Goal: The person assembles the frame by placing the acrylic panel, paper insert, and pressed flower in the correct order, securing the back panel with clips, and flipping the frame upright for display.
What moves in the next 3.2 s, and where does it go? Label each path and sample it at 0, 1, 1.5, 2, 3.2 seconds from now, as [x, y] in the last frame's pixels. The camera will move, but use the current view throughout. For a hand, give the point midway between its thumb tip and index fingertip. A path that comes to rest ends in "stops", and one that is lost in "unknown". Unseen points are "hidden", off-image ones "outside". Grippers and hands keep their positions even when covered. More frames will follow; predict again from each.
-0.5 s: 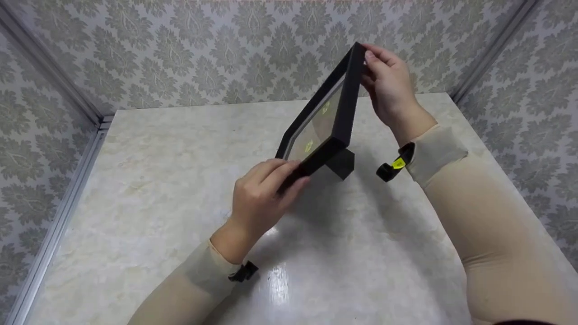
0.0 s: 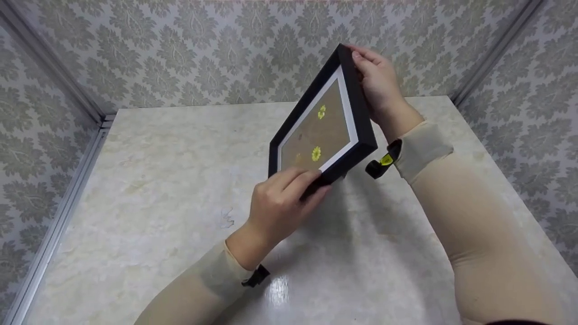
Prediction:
left hand: [318, 178] [265, 119] [280, 124] [278, 123] unknown
right hand: [342, 49] [350, 164] [335, 170] [341, 163] unknown

